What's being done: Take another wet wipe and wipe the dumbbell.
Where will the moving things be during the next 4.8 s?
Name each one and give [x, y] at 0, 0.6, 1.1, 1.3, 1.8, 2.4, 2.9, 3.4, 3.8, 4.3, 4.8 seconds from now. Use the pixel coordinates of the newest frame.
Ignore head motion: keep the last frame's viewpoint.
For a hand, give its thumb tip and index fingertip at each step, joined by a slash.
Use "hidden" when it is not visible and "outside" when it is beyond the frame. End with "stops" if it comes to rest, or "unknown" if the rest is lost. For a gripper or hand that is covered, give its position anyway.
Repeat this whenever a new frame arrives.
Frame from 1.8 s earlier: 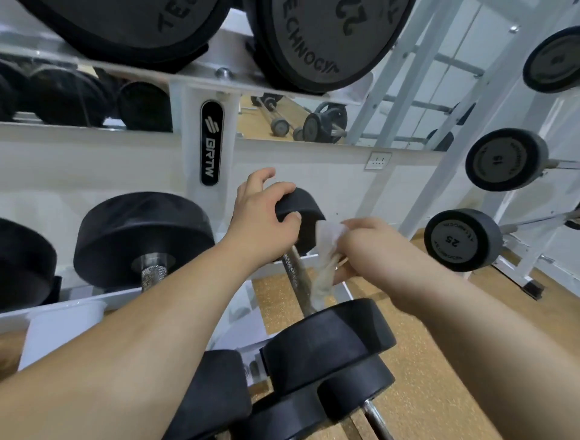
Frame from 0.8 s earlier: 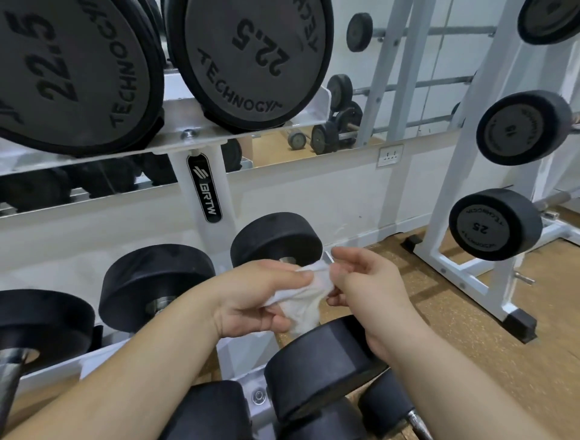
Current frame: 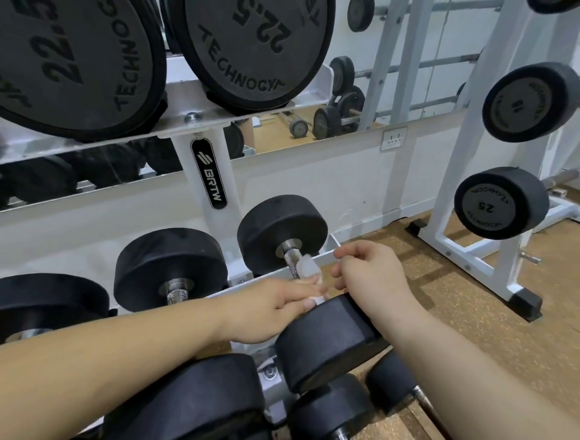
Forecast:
white wet wipe: [310, 272] [312, 292] [398, 432] outside [433, 387] [441, 382] [407, 389] outside [432, 421] [439, 434] [431, 410]
left hand: [312, 302]/[328, 305] [319, 284]/[325, 309] [413, 389]/[403, 386] [420, 422]/[415, 423] [412, 373]/[396, 359] [423, 361]/[431, 366] [393, 362]/[396, 365] [407, 438]/outside [416, 401]/[449, 406] [418, 405]/[448, 407] [426, 400]/[437, 395]
right hand: [347, 266]/[332, 257] [348, 273]/[333, 260] [369, 272]/[355, 260] [423, 297]/[415, 304] [428, 367]/[416, 378] [435, 363]/[427, 372] [459, 392]/[462, 403] [449, 414]/[457, 427] [462, 416]/[463, 424] [466, 409]/[460, 417] [470, 403]/[468, 414]

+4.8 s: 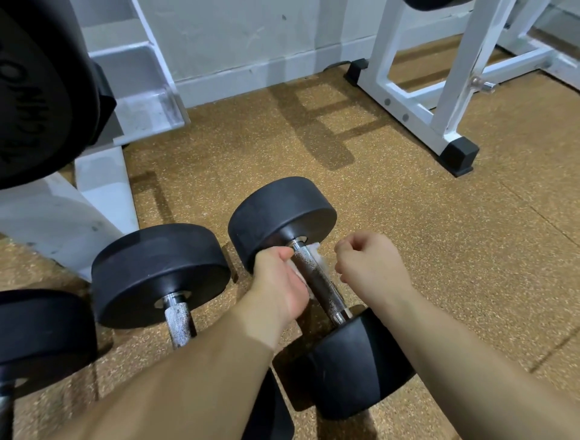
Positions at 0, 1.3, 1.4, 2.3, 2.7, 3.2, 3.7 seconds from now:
white wet wipe: [304, 263] [291, 256] [297, 276] [321, 244] [330, 241] [360, 253] [307, 248]
left hand: [296, 251]/[317, 247] [323, 258]/[323, 265] [329, 274]/[335, 282] [306, 218]/[324, 230] [321, 229]/[335, 215] [293, 224]/[279, 173] [289, 231]/[280, 179]
right hand: [345, 249]/[340, 261] [354, 244]/[344, 267] [353, 242]/[345, 267] [345, 213]/[318, 253] [330, 212]/[308, 216] [359, 213]/[352, 231] [303, 259]/[310, 265]

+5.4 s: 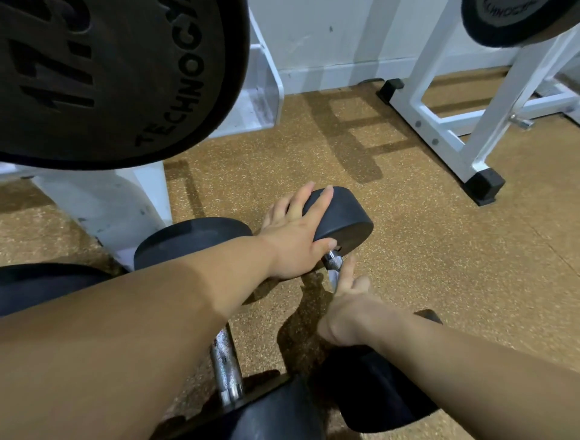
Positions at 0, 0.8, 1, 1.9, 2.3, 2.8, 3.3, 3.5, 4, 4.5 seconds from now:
white wet wipe: [333, 279] [318, 287] [320, 300] [158, 363] [160, 371] [164, 326] [193, 301] [185, 320] [185, 306] [196, 326]
left hand: [332, 238]/[329, 186] [330, 242]/[328, 188] [314, 255]/[313, 194] [168, 338]/[184, 312] [157, 333]/[194, 332] [169, 344]/[179, 349] [196, 319]/[214, 311] [194, 337]/[216, 323] [191, 317]/[209, 307] [203, 359]/[224, 339]
right hand: [329, 294]/[352, 254] [328, 298]/[352, 265] [330, 298]/[348, 260] [151, 317]/[143, 320] [186, 314]/[161, 308] [214, 313]/[217, 301] [225, 309]/[214, 322] [224, 303]/[218, 328] [224, 302]/[218, 325] [228, 288]/[216, 317]

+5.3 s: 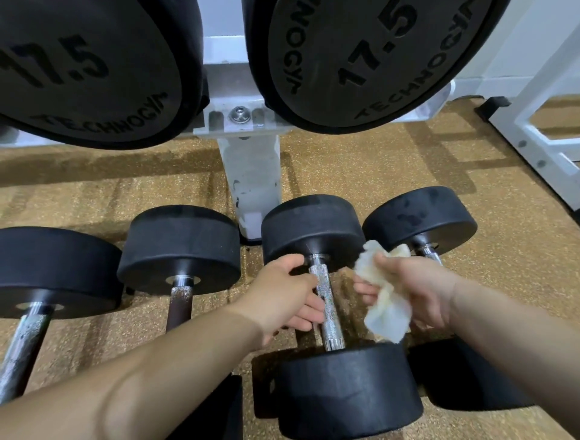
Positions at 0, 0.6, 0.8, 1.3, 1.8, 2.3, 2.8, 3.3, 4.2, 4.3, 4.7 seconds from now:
white wet wipe: [384, 292] [318, 277] [324, 257] [323, 277] [322, 301] [301, 294] [290, 322] [302, 297] [336, 299] [303, 299] [331, 285]
left hand: [316, 275]/[303, 253] [282, 298]/[284, 288] [286, 302]/[286, 289] [281, 308]/[284, 294] [304, 303]/[319, 255] [298, 283]/[296, 289] [289, 290]/[289, 303] [333, 320]/[329, 325] [333, 300]/[339, 300] [336, 311]/[338, 316] [326, 297]/[331, 286]
right hand: [375, 255]/[363, 271] [304, 304]/[323, 298] [305, 273]/[309, 279] [299, 272]/[310, 273] [321, 298]/[319, 312] [345, 284]/[344, 290] [332, 289]/[328, 296] [344, 258]/[327, 291] [350, 261]/[328, 296] [348, 260]/[335, 300] [344, 261]/[328, 282]

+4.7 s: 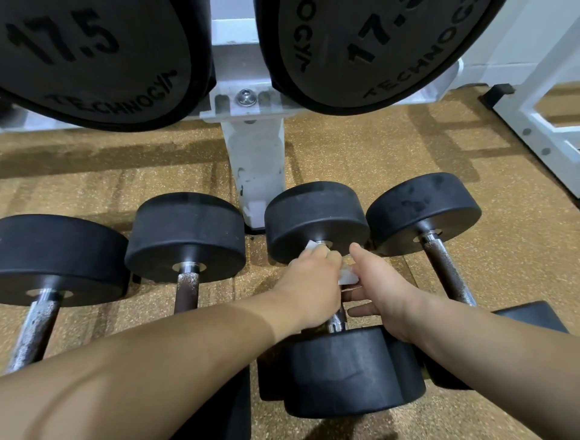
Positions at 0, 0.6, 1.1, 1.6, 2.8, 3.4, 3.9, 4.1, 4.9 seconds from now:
white wet wipe: [337, 270] [303, 281] [224, 261] [214, 268] [169, 254] [178, 287] [92, 283] [159, 309] [170, 286]
left hand: [333, 282]/[337, 271] [313, 293]/[309, 295] [157, 222]/[188, 233] [184, 261]/[202, 257] [121, 230]/[134, 262] [177, 284]/[190, 251] [104, 284]/[115, 284] [160, 307]/[172, 310] [171, 295]/[188, 281]
right hand: [350, 246]/[334, 267] [324, 240]/[316, 257] [211, 249]/[210, 250] [208, 252]/[211, 252] [276, 272]/[212, 264] [178, 251]/[183, 251] [171, 244]/[164, 210] [175, 245]/[160, 216] [183, 246]/[162, 217]

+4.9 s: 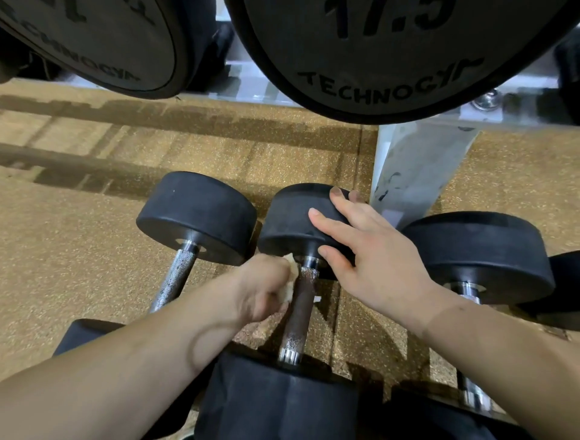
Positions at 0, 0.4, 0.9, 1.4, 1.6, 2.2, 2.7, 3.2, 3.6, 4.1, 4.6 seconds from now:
white wet wipe: [289, 275] [266, 265] [298, 254] [302, 274] [285, 316] [292, 259] [292, 304] [311, 307] [342, 300] [316, 314] [322, 289]
left hand: [288, 284]/[305, 275] [265, 283]/[269, 281] [292, 260]/[299, 270] [297, 276]/[299, 295] [275, 307]/[271, 327] [289, 264]/[290, 282] [298, 300]/[287, 323] [313, 329]/[320, 311] [278, 299]/[281, 290] [282, 297]/[280, 290] [289, 302]/[286, 297]
right hand: [323, 245]/[311, 209] [324, 245]/[311, 209] [323, 243]/[308, 205] [324, 244]/[309, 207] [326, 245]/[313, 207] [324, 244]/[309, 207] [325, 244]/[309, 208] [300, 314]/[298, 302] [348, 279]/[343, 287] [318, 274]/[303, 284] [320, 294]/[302, 289]

